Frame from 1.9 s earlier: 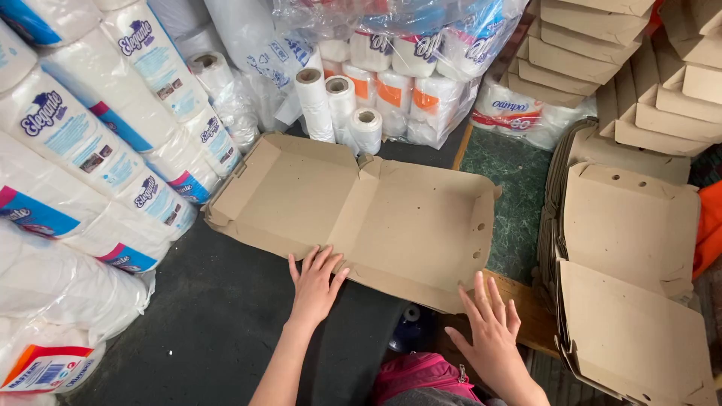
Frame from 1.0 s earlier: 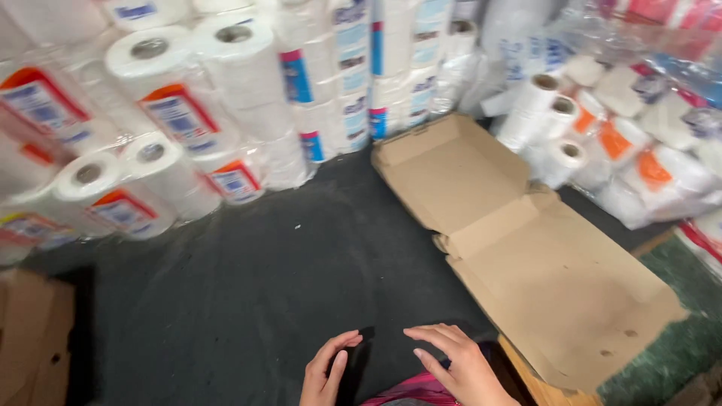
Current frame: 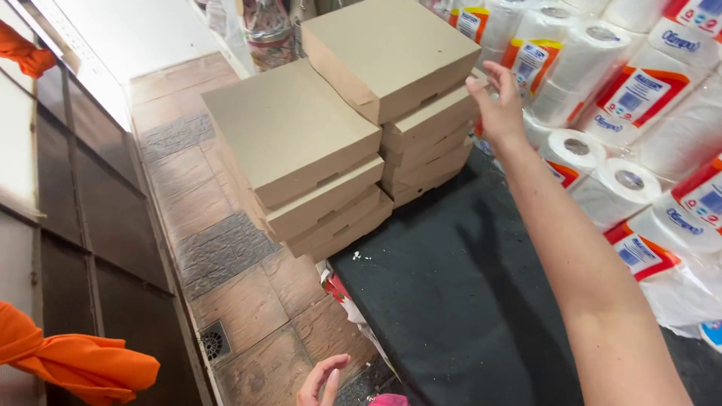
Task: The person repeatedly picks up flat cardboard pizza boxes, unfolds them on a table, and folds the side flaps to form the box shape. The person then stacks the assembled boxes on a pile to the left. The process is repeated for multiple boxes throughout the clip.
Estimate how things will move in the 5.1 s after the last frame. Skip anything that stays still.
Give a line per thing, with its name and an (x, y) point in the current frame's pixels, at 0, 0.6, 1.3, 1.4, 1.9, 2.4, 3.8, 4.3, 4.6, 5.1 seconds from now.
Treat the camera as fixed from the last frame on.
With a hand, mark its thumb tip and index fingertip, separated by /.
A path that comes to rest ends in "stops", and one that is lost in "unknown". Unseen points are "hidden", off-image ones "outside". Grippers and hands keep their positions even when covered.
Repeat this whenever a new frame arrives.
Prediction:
brown cardboard pizza box: (389, 54) (365, 58) (367, 56) (378, 56) (580, 183) outside outside (715, 350) stops
left hand: (336, 369)/(348, 360) (340, 372)/(350, 361) (342, 373)/(351, 364) (343, 372)/(353, 362) (456, 348)/(460, 317) (639, 387)/(678, 374) (660, 404)/(660, 398) outside/(681, 390) outside/(676, 394) outside/(678, 397)
right hand: (470, 78)/(482, 64) (415, 91)/(438, 61) (392, 83)/(362, 61) (412, 97)/(382, 56) (637, 250)/(700, 199) outside outside outside outside outside

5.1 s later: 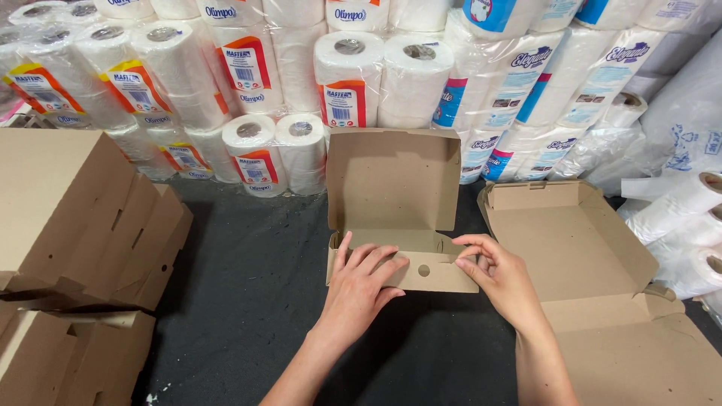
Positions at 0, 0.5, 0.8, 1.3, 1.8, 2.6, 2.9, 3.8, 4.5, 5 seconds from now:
brown cardboard pizza box: (395, 214) (397, 214) (400, 213) (399, 215) (399, 212) (389, 247) (418, 249) (428, 238) stops
left hand: (404, 290)/(404, 261) (402, 287)/(399, 259) (401, 286)/(398, 257) (351, 261)/(340, 266) (335, 246)/(332, 251) (324, 349)/(317, 347) (327, 327)/(340, 309) (390, 294)/(387, 299) (398, 294)/(390, 303) (401, 292)/(392, 294)
right hand: (458, 262)/(454, 245) (494, 256)/(484, 243) (459, 287)/(475, 266) (460, 291)/(471, 272) (463, 294)/(472, 275) (451, 210)/(457, 194) (496, 236)/(502, 233) (457, 300)/(481, 270) (425, 319)/(425, 306) (431, 307)/(435, 306)

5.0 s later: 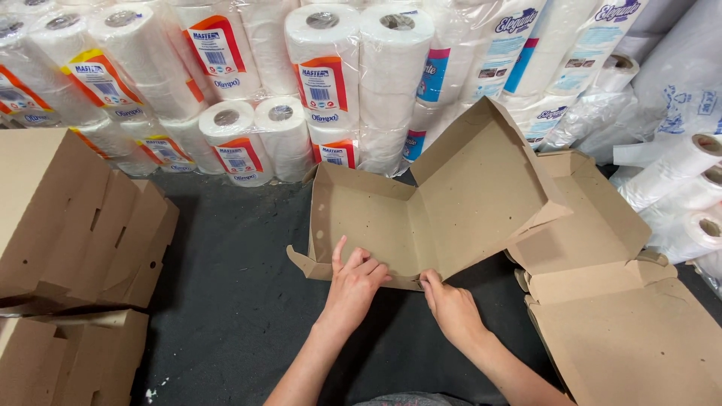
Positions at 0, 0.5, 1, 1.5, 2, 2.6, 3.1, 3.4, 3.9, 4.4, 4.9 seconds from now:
brown cardboard pizza box: (420, 217) (415, 221) (338, 236) (321, 246) (325, 246) (324, 245) (315, 244) stops
left hand: (390, 274)/(381, 277) (368, 268)/(358, 274) (274, 293)/(269, 295) (370, 304)/(372, 295) (376, 293)/(374, 293) (374, 294)/(372, 295) (415, 297)/(412, 303) stops
right hand: (423, 286)/(426, 285) (433, 290)/(426, 272) (415, 288)/(410, 284) (393, 309)/(389, 298) (436, 300)/(433, 298) (437, 308)/(432, 304) (422, 313)/(419, 310) (426, 310)/(423, 311) (423, 306)/(421, 311) (424, 307)/(424, 312) (432, 311)/(430, 313)

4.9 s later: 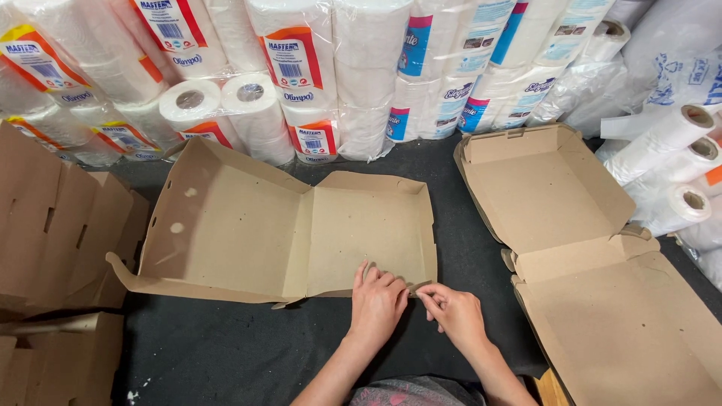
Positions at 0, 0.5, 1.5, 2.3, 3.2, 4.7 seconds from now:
brown cardboard pizza box: (300, 235) (297, 236) (299, 237) (347, 223) (332, 234) (332, 228)
left hand: (407, 287)/(401, 293) (405, 289)/(399, 293) (417, 301)/(405, 292) (356, 140)/(352, 124) (270, 303)/(252, 286) (339, 289)/(348, 287)
right hand: (421, 296)/(418, 298) (413, 304)/(413, 304) (444, 290)/(432, 273) (509, 263)/(510, 240) (399, 294)/(398, 285) (408, 272)/(407, 267)

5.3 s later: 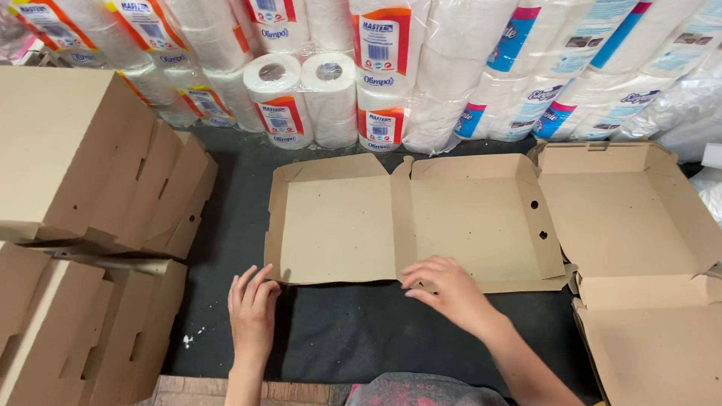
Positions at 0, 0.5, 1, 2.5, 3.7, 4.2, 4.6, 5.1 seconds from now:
brown cardboard pizza box: (404, 223) (403, 220) (403, 220) (387, 233) (682, 303) (672, 302) stops
left hand: (277, 290)/(276, 290) (271, 285)/(276, 276) (276, 277)/(275, 272) (295, 307)/(298, 295) (572, 175)/(587, 190) (524, 277)/(530, 260) (356, 313)/(365, 298) outside
right hand: (406, 295)/(406, 291) (373, 276)/(364, 283) (374, 269)/(367, 279) (527, 262)/(532, 245) outside outside (502, 334)/(501, 301) (230, 352)/(205, 326)

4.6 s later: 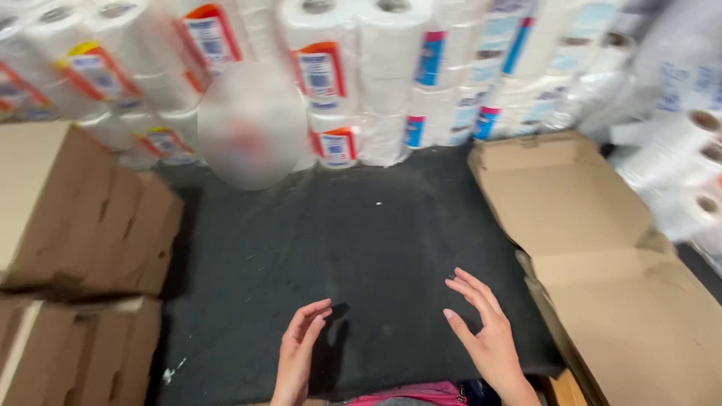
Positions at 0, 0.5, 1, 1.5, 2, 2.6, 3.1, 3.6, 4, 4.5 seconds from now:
brown cardboard pizza box: (17, 344) (17, 344) (17, 344) outside outside (374, 249) (392, 224) (397, 208) (400, 201) (387, 199)
left hand: (320, 318)/(328, 303) outside outside outside outside (287, 310)/(290, 272) (391, 258)/(397, 255) (388, 250)/(400, 224) (399, 261)/(396, 261) (378, 269)/(380, 257)
right hand: (448, 312)/(445, 283) (194, 366)/(167, 346) outside (36, 393)/outside outside/(77, 360) (432, 278)/(441, 241) (453, 249)/(458, 206) (459, 209)/(450, 185) (460, 171)/(464, 137) (467, 189)/(462, 172)

